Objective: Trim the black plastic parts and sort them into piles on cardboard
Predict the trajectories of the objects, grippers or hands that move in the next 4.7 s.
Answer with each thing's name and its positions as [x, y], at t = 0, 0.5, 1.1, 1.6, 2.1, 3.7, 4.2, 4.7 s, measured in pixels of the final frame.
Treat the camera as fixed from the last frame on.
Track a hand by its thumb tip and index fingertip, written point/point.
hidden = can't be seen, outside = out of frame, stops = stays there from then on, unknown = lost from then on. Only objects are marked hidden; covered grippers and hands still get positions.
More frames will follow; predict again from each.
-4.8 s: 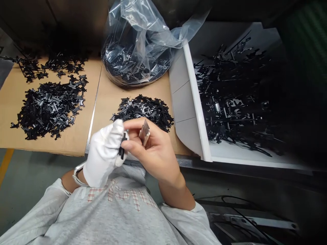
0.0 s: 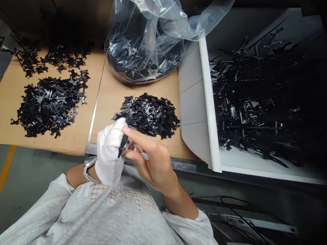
metal utility knife: [133, 148] [141, 147] [172, 120] [180, 122] [166, 136] [138, 147] [135, 145] [160, 138]
small black plastic part: hidden [128, 140] [155, 119] hidden hidden hidden hidden hidden
small black plastic part: hidden hidden hidden hidden [78, 106] [129, 143] [126, 140] [136, 141]
right hand: [125, 156]/[119, 128] [127, 155]/[124, 129] [152, 114]/[156, 119] [162, 115]/[164, 116] [148, 123]/[143, 124] [135, 153]/[119, 120] [132, 149]/[118, 129] [135, 139]/[131, 136]

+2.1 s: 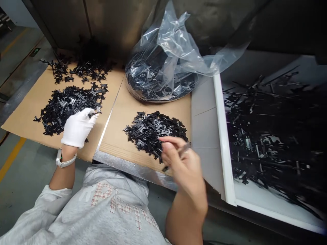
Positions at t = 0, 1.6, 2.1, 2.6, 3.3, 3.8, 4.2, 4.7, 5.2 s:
metal utility knife: [177, 156] [155, 162] [151, 159] [175, 158] [186, 143] [155, 146] [163, 150] [152, 155] [152, 160]
small black plastic part: [95, 114] [139, 157] [138, 153] [151, 155] [171, 136] hidden hidden hidden hidden
small black plastic part: hidden hidden hidden hidden [101, 110] [132, 139] [141, 148] [144, 152] [143, 157]
left hand: [97, 117]/[96, 116] [139, 163]/[139, 144] [142, 158]/[143, 161] unknown
right hand: [161, 141]/[155, 141] [151, 167]/[140, 134] [148, 162]/[136, 142] [151, 154]/[147, 151] [170, 134]/[172, 138] [136, 138]/[136, 134] [148, 145]/[140, 140] [144, 160]/[141, 128] [145, 163]/[133, 139]

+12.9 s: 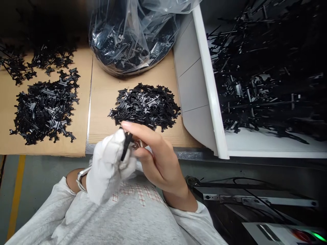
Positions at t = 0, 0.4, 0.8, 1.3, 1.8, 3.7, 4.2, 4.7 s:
metal utility knife: [138, 144] [150, 133] [157, 123] [167, 102] [172, 120] [123, 152] [125, 152] [137, 144]
small black plastic part: hidden [128, 142] [137, 118] hidden hidden hidden hidden hidden
small black plastic part: hidden hidden hidden [74, 134] [76, 133] hidden hidden [117, 151]
right hand: [131, 157]/[114, 131] [127, 136]/[123, 134] [140, 112]/[143, 121] [149, 97]/[158, 104] [152, 110]/[159, 114] [117, 159]/[102, 138] [118, 159]/[104, 139] [110, 149]/[111, 145]

